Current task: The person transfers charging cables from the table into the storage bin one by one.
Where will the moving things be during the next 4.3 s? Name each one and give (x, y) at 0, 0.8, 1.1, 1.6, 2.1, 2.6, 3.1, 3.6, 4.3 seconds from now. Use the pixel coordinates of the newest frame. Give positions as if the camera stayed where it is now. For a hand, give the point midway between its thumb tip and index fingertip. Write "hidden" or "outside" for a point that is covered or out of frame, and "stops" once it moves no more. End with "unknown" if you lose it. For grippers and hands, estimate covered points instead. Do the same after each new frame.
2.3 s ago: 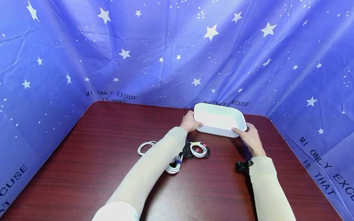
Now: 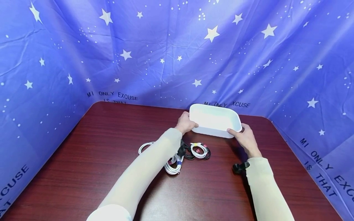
white plastic storage bin: (215, 120) (212, 120) (211, 120) (210, 120) (208, 119) (206, 119) (205, 119) (203, 119) (200, 119)
left hand: (199, 122) (195, 121) (195, 122) (194, 122) (192, 122) (190, 121) (188, 121) (187, 121) (184, 121)
right hand: (239, 127) (235, 126) (234, 126) (234, 126) (232, 126) (231, 125) (228, 125) (227, 125) (224, 124)

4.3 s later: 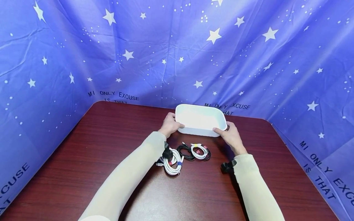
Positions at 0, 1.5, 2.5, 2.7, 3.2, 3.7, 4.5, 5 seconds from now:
white plastic storage bin: (201, 120) (196, 119) (192, 119) (191, 119) (189, 119) (188, 120) stops
left hand: (185, 122) (179, 122) (175, 122) (175, 122) (172, 121) (171, 122) (169, 121) (168, 122)
right hand: (224, 126) (219, 125) (216, 125) (215, 125) (213, 125) (212, 126) stops

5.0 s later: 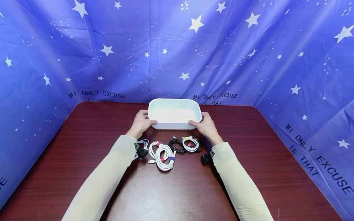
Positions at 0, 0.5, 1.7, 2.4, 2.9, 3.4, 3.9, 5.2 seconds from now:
right hand: (199, 118) (199, 119) (197, 120) (195, 120) (194, 120) (194, 119) (194, 120) (196, 129)

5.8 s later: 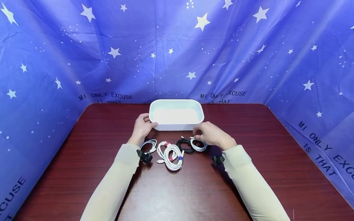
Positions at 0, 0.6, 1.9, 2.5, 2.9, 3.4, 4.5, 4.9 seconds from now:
coiled white cable with yellow tie: (199, 144) (198, 144) (197, 144) (195, 143) (190, 138) (183, 128) (170, 111) (166, 115)
right hand: (199, 137) (197, 140) (198, 138) (197, 137) (193, 133) (188, 123) (179, 110) (175, 111)

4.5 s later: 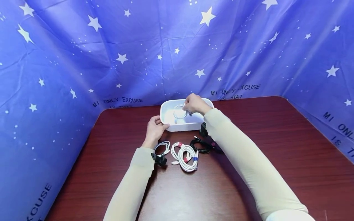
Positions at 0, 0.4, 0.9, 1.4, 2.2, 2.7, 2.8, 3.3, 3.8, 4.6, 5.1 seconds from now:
coiled white cable with yellow tie: (180, 112) (177, 116) (177, 119) stops
right hand: (190, 109) (186, 111) (186, 115) (188, 117) (187, 118) (187, 117) (188, 116) (185, 113) (186, 114) (195, 122) (207, 132)

